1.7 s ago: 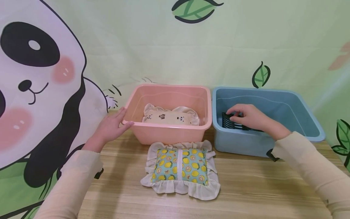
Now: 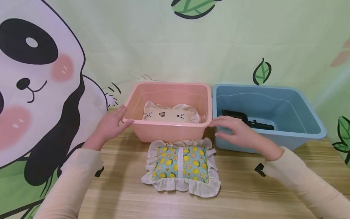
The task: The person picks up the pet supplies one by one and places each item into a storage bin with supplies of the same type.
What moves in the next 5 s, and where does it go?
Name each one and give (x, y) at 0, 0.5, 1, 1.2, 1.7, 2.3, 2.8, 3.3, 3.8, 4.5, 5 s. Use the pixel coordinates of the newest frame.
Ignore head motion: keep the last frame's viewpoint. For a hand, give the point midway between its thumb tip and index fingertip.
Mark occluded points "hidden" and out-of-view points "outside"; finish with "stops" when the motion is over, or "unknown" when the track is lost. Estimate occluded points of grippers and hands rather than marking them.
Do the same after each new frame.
right hand: (208, 129) (204, 140) (201, 146) (201, 147) (200, 148) (199, 147) (197, 148) (195, 149) (194, 149) (193, 151) (192, 153)

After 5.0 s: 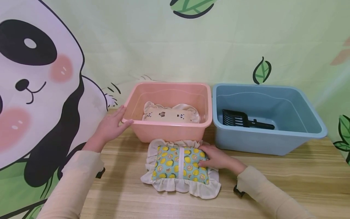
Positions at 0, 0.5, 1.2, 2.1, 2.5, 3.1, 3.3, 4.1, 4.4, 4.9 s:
lemon-print ruffled pillow: (181, 164) (181, 164) (180, 166) (184, 173) (186, 172) (190, 173) (191, 173) (194, 170) (196, 168) (199, 163)
right hand: (192, 153) (192, 154) (194, 155) (196, 155) (198, 154) (201, 153) (202, 153) (208, 150) (210, 147) (213, 143)

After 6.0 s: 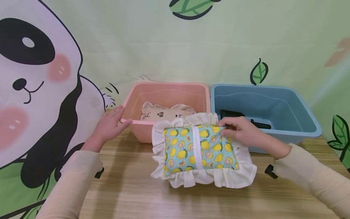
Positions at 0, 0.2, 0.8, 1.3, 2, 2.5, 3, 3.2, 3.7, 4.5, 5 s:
lemon-print ruffled pillow: (197, 148) (197, 145) (194, 136) (192, 128) (189, 117) (185, 111) (182, 107) (181, 107) (177, 101) (171, 99) (171, 92)
right hand: (212, 131) (212, 128) (211, 120) (209, 113) (206, 104) (203, 99) (200, 96) (199, 95) (195, 91) (190, 90) (189, 84)

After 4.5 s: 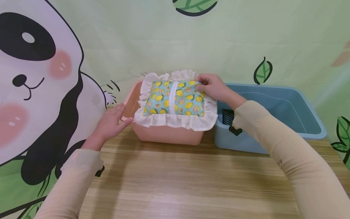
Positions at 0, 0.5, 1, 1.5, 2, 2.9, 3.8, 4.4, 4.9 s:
lemon-print ruffled pillow: (173, 98) (173, 91) (171, 93) (170, 96) (169, 95) (162, 102) (162, 109) (162, 110) (166, 112)
right hand: (192, 88) (191, 82) (188, 83) (184, 85) (181, 84) (174, 92) (171, 100) (172, 103) (178, 107)

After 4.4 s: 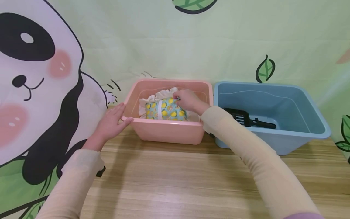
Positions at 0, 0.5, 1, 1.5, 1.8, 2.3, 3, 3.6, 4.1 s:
lemon-print ruffled pillow: (162, 110) (166, 111) (168, 112) (170, 112) stops
right hand: (173, 103) (178, 106) (181, 106) (177, 110) (177, 112) (180, 113) (179, 111) (182, 109) (187, 106)

